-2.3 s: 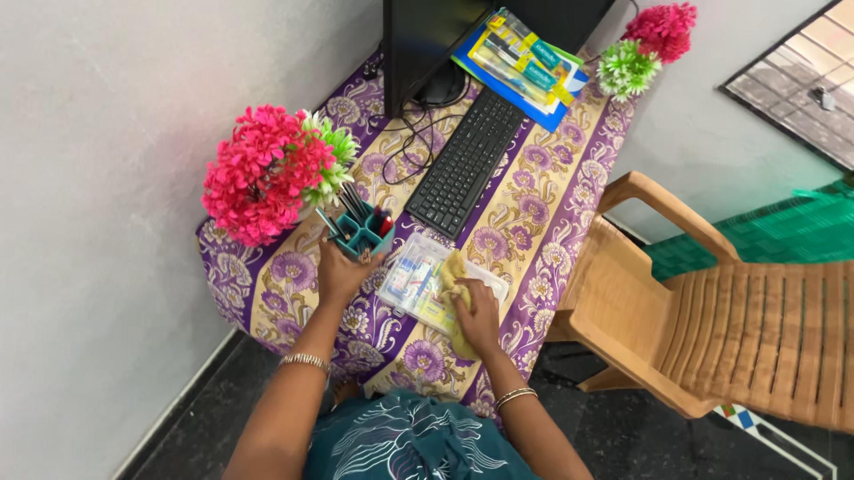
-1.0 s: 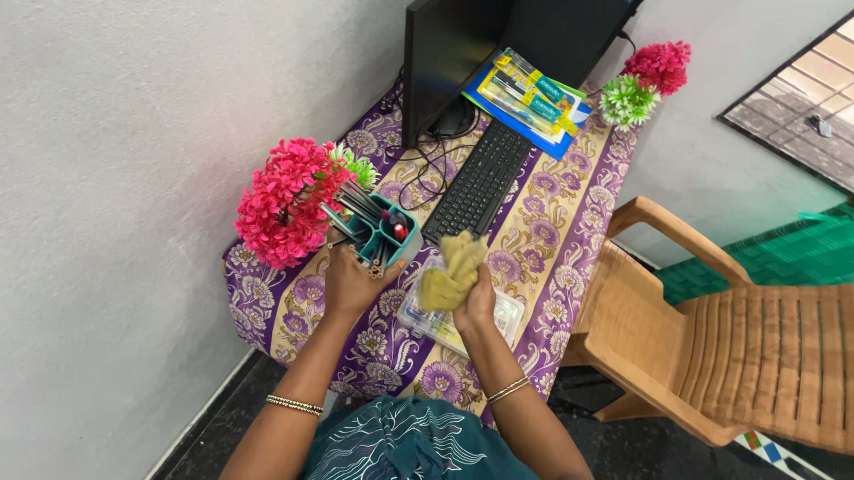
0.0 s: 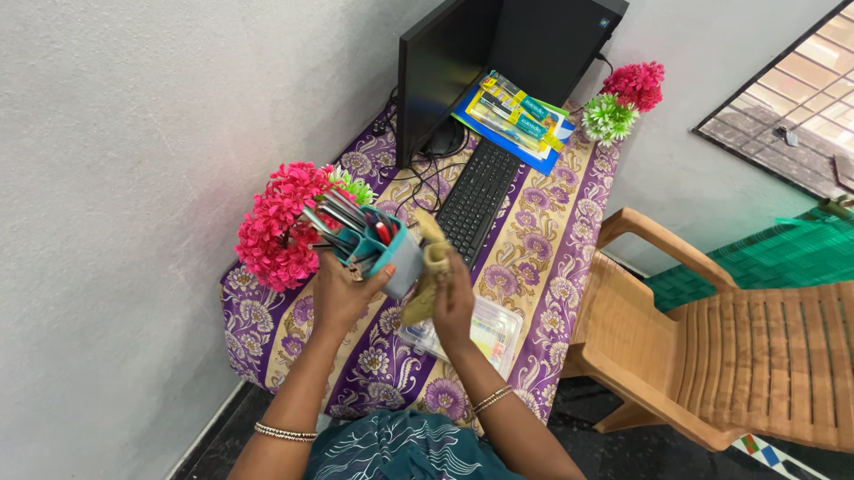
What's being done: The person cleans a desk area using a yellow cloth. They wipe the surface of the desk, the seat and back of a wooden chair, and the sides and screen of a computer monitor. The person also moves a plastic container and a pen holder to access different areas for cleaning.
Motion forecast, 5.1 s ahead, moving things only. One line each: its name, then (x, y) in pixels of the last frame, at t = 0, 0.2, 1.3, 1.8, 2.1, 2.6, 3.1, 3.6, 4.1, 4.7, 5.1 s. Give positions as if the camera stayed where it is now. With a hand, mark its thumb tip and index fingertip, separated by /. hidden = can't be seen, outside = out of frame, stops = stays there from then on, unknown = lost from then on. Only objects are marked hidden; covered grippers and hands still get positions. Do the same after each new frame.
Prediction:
yellow cleaning cloth: (428, 267) (431, 284) (462, 309) (464, 289) (463, 294) (469, 298) (431, 284) (486, 311) (484, 304) (435, 294) (520, 353)
teal pen holder with pens: (379, 251) (400, 264) (387, 266) (376, 264) (381, 263) (385, 267) (370, 266) stops
left hand: (393, 269)/(347, 247) (409, 299)/(370, 241) (406, 291)/(356, 246) (397, 287)/(346, 255) (401, 283)/(355, 252) (403, 294)/(356, 251) (400, 325)/(394, 313) (401, 328)/(396, 310) (407, 346)/(426, 319) (399, 345)/(412, 325) (404, 356)/(418, 322)
right hand: (441, 275)/(445, 249) (447, 263)/(439, 243) (467, 278)/(468, 271) (415, 290)/(418, 262) (402, 276)/(406, 249) (422, 284)/(421, 260) (423, 320)/(428, 289) (489, 322)/(496, 302) (464, 337)/(470, 312) (424, 335)/(421, 306) (510, 375)/(513, 348)

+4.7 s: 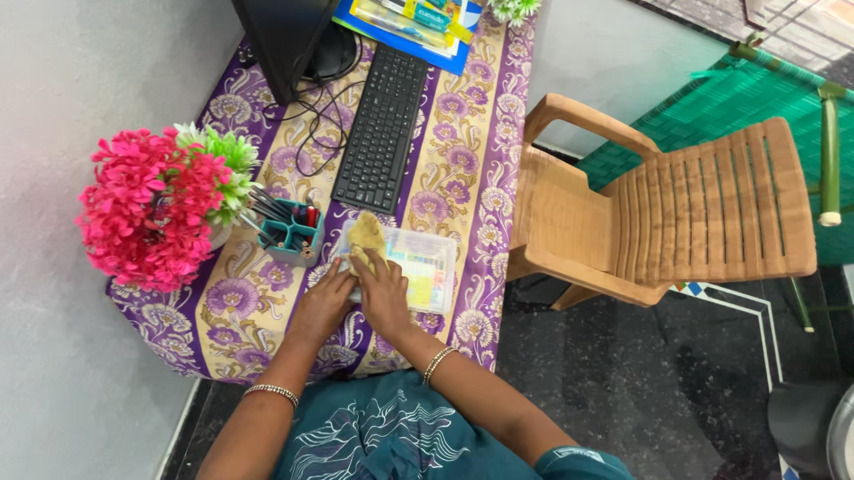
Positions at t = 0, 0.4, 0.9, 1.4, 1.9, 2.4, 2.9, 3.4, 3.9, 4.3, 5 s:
yellow cleaning cloth: (367, 240) (470, 274) (473, 291) (472, 299) (487, 298) (502, 297) (415, 329) (488, 313) (201, 318) (224, 285) (102, 316)
clear plastic container: (398, 267) (398, 270) (399, 278) (386, 313) (318, 336) (344, 312) (400, 265) (393, 256) stops
left hand: (346, 301)/(354, 278) (354, 310)/(359, 273) (355, 299)/(339, 297) (332, 328)/(347, 332) (247, 361)/(269, 359) (280, 321)/(297, 321) (354, 263)/(361, 272) (356, 255)/(345, 244) (196, 313)/(164, 315) (231, 305)/(253, 275) (124, 303)/(103, 281)
right hand: (367, 285)/(355, 258) (464, 298)/(462, 271) (463, 324)/(465, 298) (476, 320)/(472, 297) (355, 305)/(343, 281) (487, 301)/(494, 289) (401, 334)/(396, 320) (481, 334)/(492, 312) (255, 334)/(241, 314) (281, 304)/(274, 285) (277, 307)/(261, 287)

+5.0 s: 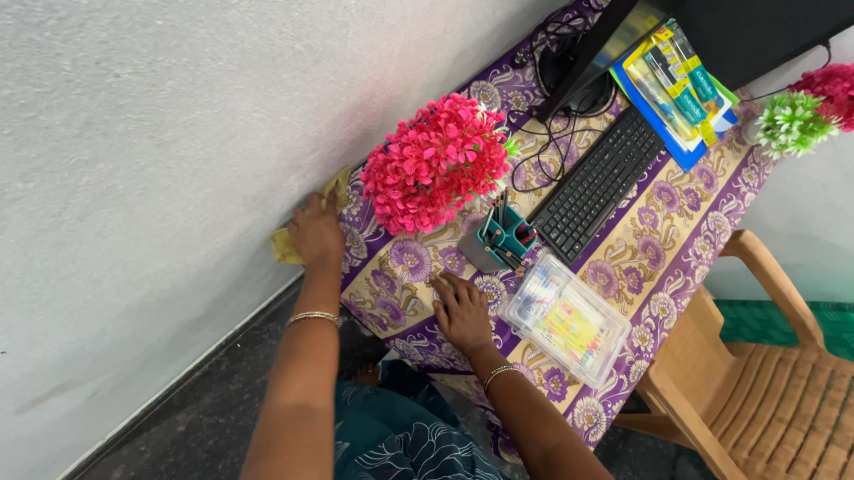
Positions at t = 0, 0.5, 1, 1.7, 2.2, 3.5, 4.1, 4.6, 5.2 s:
yellow cleaning cloth: (310, 220) (424, 288) (442, 333) outside (596, 397) (669, 388) (663, 375) (660, 323) (660, 274)
left hand: (329, 221)/(327, 195) (426, 334)/(437, 300) (432, 336)/(431, 316) (484, 399)/(491, 376) (561, 426)/(575, 391) (701, 378)/(672, 376) (691, 357)/(666, 317) (656, 305)/(665, 280) (631, 282)/(630, 264)
right hand: (437, 304)/(435, 280) (449, 300)/(443, 283) (443, 375)/(438, 346) outside (568, 433)/(587, 411) (689, 393)/(654, 378) (663, 382)/(651, 364) (663, 358)/(654, 351) (681, 284)/(682, 274)

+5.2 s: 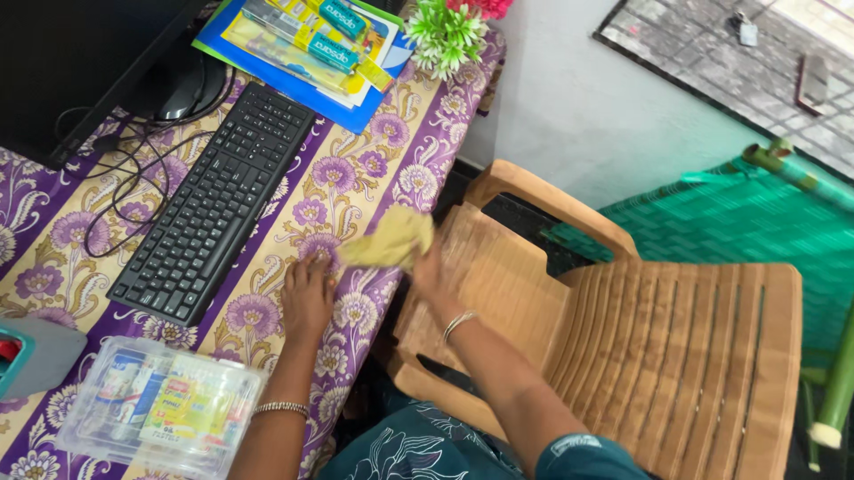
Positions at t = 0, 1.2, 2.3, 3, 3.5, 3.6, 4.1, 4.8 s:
yellow cleaning cloth: (391, 241) (437, 146) (412, 122) (438, 113) (479, 66) (487, 66) (497, 58) (444, 209)
left hand: (331, 281)/(324, 259) (368, 185)/(352, 164) (383, 195)/(372, 171) stops
right hand: (415, 244)/(422, 226) (441, 161)/(442, 139) (391, 146)/(384, 128) (429, 136)/(433, 113) (468, 77)/(488, 53) (471, 74)/(484, 53) (479, 74)/(498, 55) (441, 225)/(447, 204)

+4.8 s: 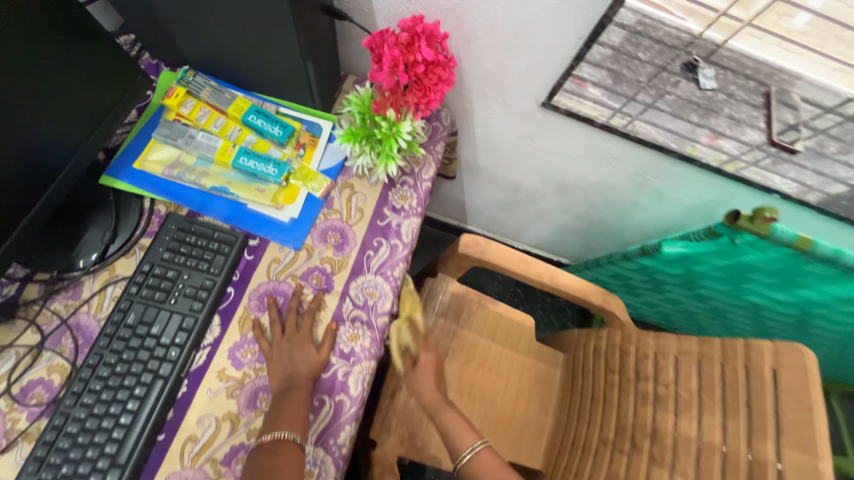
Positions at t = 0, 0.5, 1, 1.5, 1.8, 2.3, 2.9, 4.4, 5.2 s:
yellow cleaning cloth: (407, 324) (348, 370) (299, 475) outside (440, 461) outside outside outside outside
left hand: (333, 322)/(317, 291) (319, 384)/(302, 358) outside/(286, 448) outside/(300, 447) outside/(295, 444) outside/(293, 451) outside/(289, 448) outside outside
right hand: (404, 346)/(410, 317) (371, 393)/(352, 367) outside/(308, 466) outside (442, 479)/(440, 449) outside outside outside outside

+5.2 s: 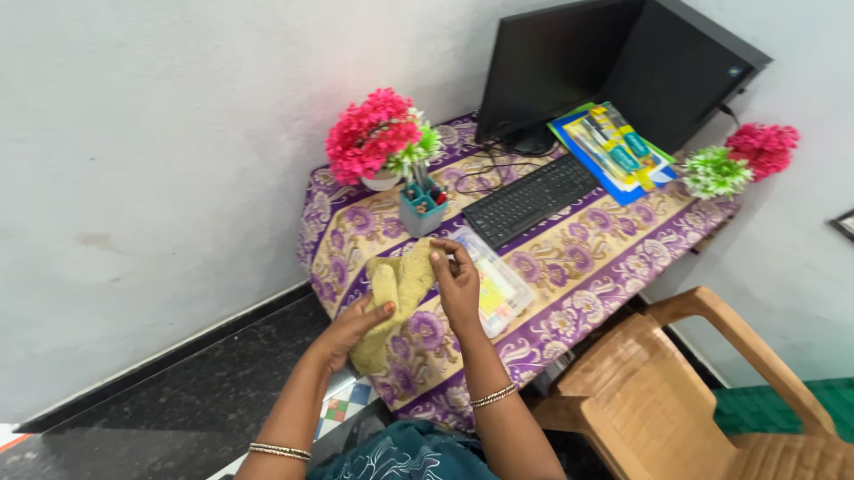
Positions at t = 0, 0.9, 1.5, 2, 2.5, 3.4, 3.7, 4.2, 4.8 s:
yellow cleaning cloth: (394, 296) (397, 155) (406, 20) outside (560, 33) (571, 37) (535, 41) (538, 73) (564, 51)
left hand: (391, 302)/(385, 293) (382, 122)/(400, 134) outside/(413, 5) outside (563, 14)/(577, 32) (573, 29)/(582, 48) (534, 35)/(544, 57) (545, 67)/(553, 77) (570, 46)/(581, 70)
right hand: (434, 256)/(433, 246) (465, 129)/(464, 125) (497, 102)/(501, 97) (488, 29)/(506, 17) (490, 31)/(502, 18) (492, 28)/(502, 21) (489, 32)/(499, 24) (493, 28)/(503, 20) (496, 35)/(506, 27)

